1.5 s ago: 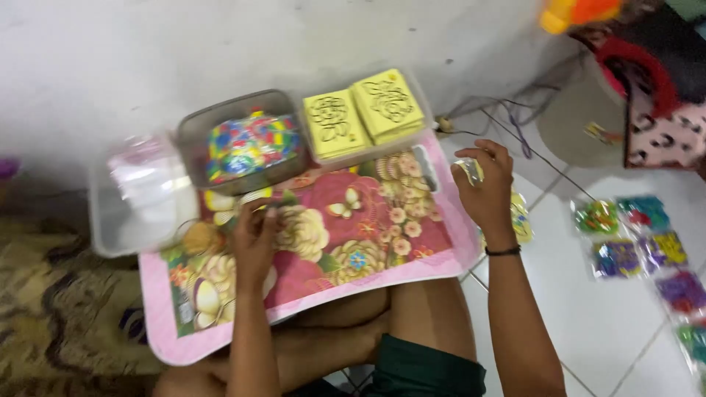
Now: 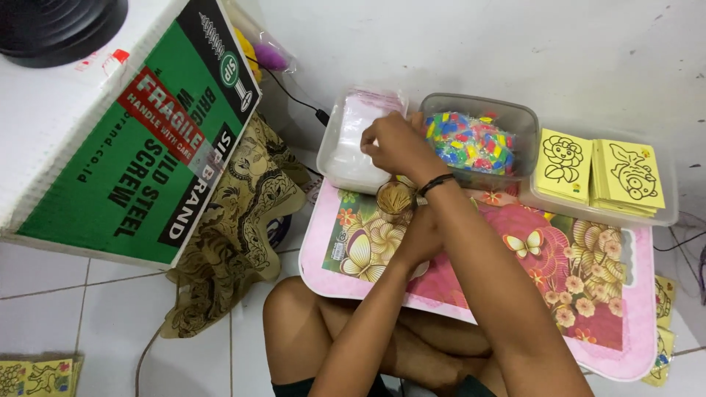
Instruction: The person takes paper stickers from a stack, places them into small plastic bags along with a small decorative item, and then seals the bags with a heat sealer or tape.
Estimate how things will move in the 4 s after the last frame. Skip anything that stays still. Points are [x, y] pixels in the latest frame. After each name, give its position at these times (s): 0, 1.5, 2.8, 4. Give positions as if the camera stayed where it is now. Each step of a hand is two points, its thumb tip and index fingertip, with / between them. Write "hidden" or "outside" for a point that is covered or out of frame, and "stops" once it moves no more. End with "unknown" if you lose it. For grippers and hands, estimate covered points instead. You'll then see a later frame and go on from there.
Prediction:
clear plastic bag: [370, 127] [480, 241] [489, 241] [489, 243]
left hand: [460, 228]/[464, 220] [480, 226]/[475, 235] [485, 237]/[479, 240] [484, 229]/[477, 252]
right hand: [367, 149]/[369, 154] [505, 236]/[506, 237] [514, 246]/[537, 206] [506, 252]/[507, 250]

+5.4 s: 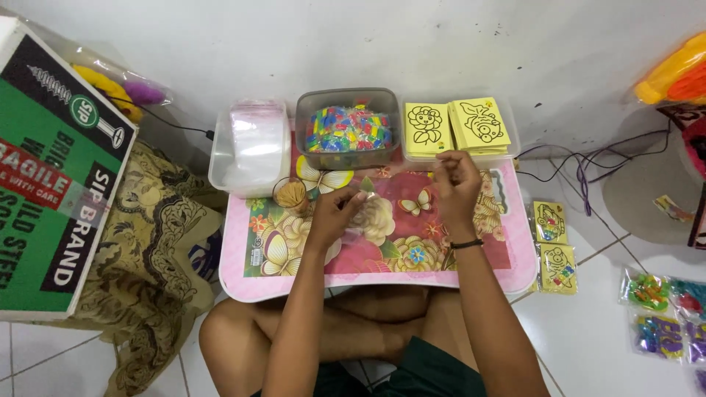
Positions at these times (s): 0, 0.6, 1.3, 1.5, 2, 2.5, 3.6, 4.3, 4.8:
clear plastic bag: [367, 205] [369, 201] [368, 200] [368, 203] [375, 212] [373, 219] [367, 227] [377, 222] [373, 200]
yellow flower picture card: [427, 128] [424, 128] [440, 109] [459, 143] [432, 167] [415, 183] [411, 190] [399, 206] [427, 199]
left hand: [365, 196]/[366, 205] [365, 198]/[365, 205] [364, 197]/[363, 203] [366, 196]/[366, 204] [372, 210]/[370, 216] [371, 210]/[371, 219] [371, 207]/[367, 220] [371, 219]/[366, 224] [343, 187]/[373, 183]
right hand: [437, 165]/[437, 158] [430, 151]/[453, 146] [465, 123]/[469, 109] [479, 143]/[474, 127] [447, 174]/[445, 176] [431, 176]/[433, 191] [431, 186]/[433, 194] [413, 214]/[412, 209] [438, 205]/[434, 198]

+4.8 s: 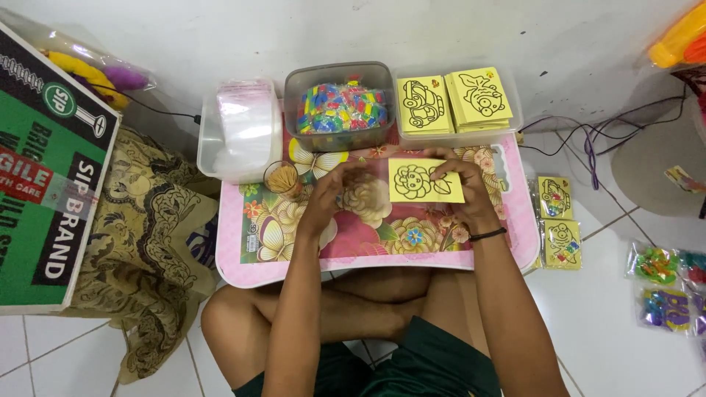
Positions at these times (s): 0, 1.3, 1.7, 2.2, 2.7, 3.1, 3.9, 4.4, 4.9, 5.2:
clear plastic bag: [370, 183] [377, 179] [385, 174] [390, 178] [393, 182] [387, 184] [384, 176] [356, 178] [350, 181] [349, 183]
yellow flower picture card: [425, 180] [413, 172] [399, 169] [392, 177] [387, 182] [376, 183] [373, 178] [346, 183] stops
left hand: [337, 172]/[368, 165] [360, 178]/[357, 177] [359, 176]/[359, 168] [366, 189]/[363, 183] [366, 192]/[367, 180] [364, 193]/[365, 181] [355, 181]/[362, 176] [331, 187]/[334, 175] [325, 187]/[325, 173] [323, 187]/[324, 172]
right hand: [437, 185]/[433, 178] [418, 176]/[428, 158] [423, 172]/[429, 159] [418, 182]/[422, 170] [418, 184]/[424, 175] [417, 186]/[414, 176] [435, 159]/[431, 166] [435, 155]/[429, 159] [367, 105]/[354, 104] [361, 106]/[347, 108]

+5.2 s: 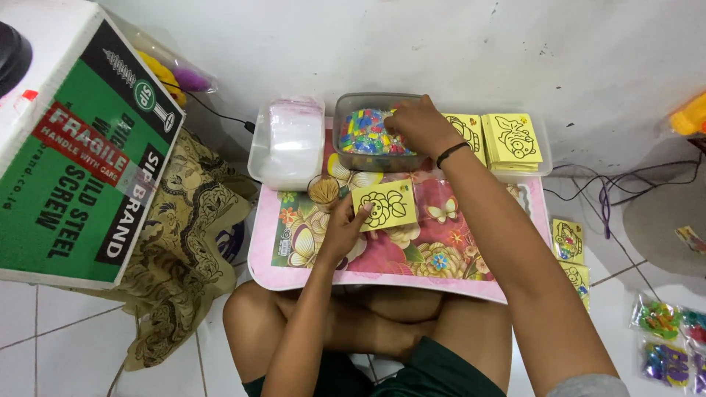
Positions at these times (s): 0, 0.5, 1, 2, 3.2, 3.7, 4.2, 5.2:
clear plastic bag: [390, 205] [394, 203] [406, 210] [403, 217] [402, 221] [400, 222] [400, 221] [410, 187]
yellow flower picture card: [384, 206] [384, 205] [393, 211] [394, 217] [393, 221] [391, 222] [392, 220] [405, 190]
small multicolored packet: [390, 124] [458, 158] [446, 210] [403, 214] [389, 213] [387, 213] [384, 211] hidden
left hand: [367, 206]/[366, 192] [368, 205]/[371, 196] [380, 210]/[383, 205] [377, 217]/[380, 206] [384, 221]/[384, 206] [375, 215]/[381, 211] [371, 213]/[378, 204] [360, 219]/[368, 205]
right hand: [410, 135]/[397, 136] [469, 153]/[473, 145] [458, 203]/[463, 192] [408, 206]/[408, 205] [403, 214]/[404, 204] [398, 215]/[407, 210] [398, 216]/[405, 210] [349, 212]/[339, 205]

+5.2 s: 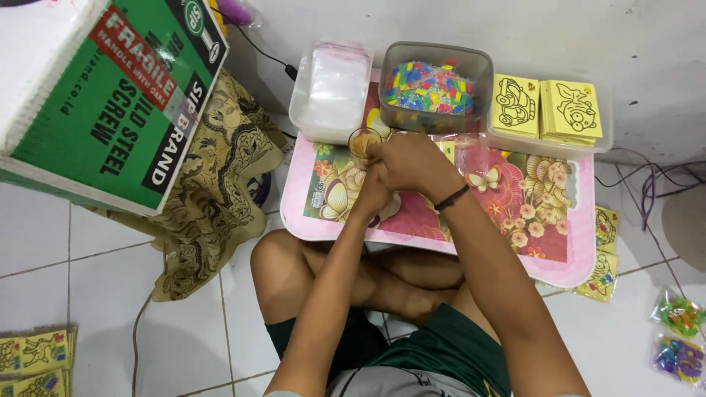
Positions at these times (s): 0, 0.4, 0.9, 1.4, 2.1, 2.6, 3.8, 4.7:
clear plastic bag: [450, 150] [462, 150] [434, 166] [437, 169] [434, 170] [436, 168] [438, 164] [437, 187]
yellow flower picture card: [445, 152] [436, 159] [423, 167] [423, 168] [424, 168] [425, 167] [427, 165] [436, 191]
small multicolored packet: hidden hidden [420, 157] [420, 159] [419, 160] [414, 158] [416, 157] [432, 201]
wooden toothpick: hidden [374, 145] [507, 172] [476, 168] [453, 172] hidden hidden hidden
left hand: [392, 179]/[403, 164] [398, 170]/[406, 159] [403, 159]/[407, 147] [404, 158]/[410, 151] [398, 157]/[403, 147] [416, 170]/[411, 152] [418, 169]/[412, 149] [416, 171]/[409, 132]
right hand: [386, 167]/[375, 159] [387, 146]/[386, 143] [513, 174]/[510, 169] [465, 174]/[468, 174] [442, 174]/[450, 170] [494, 154]/[471, 161] [492, 183]/[478, 142] [456, 175]/[487, 143]

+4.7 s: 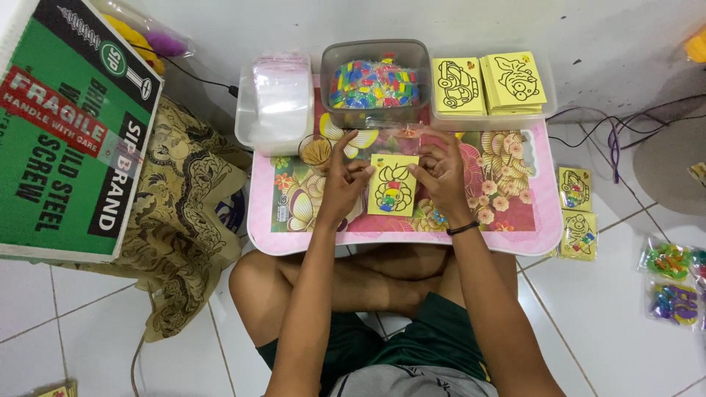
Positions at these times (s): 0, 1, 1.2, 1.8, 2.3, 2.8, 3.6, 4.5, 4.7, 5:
clear plastic bag: [393, 181] [402, 182] [400, 180] [411, 167] [594, 193] [593, 233] [549, 187] hidden hidden hidden
yellow flower picture card: [393, 184] [402, 182] [400, 180] [411, 167] [594, 193] [593, 233] [549, 187] hidden hidden hidden
small multicolored packet: [390, 195] [402, 193] [400, 191] [412, 179] [590, 205] [590, 239] hidden hidden hidden hidden
left hand: [369, 168]/[354, 132] [379, 173]/[378, 158] [375, 169]/[374, 154] [370, 170]/[369, 151] [365, 171]/[365, 161] stops
right hand: [410, 166]/[432, 129] [410, 156]/[416, 158] [414, 156]/[422, 135] [425, 160]/[423, 154] [610, 207]/[621, 184] [603, 238]/[610, 220] [539, 206]/[544, 192] [521, 177]/[524, 159] [520, 181]/[524, 168] [521, 184]/[527, 168]

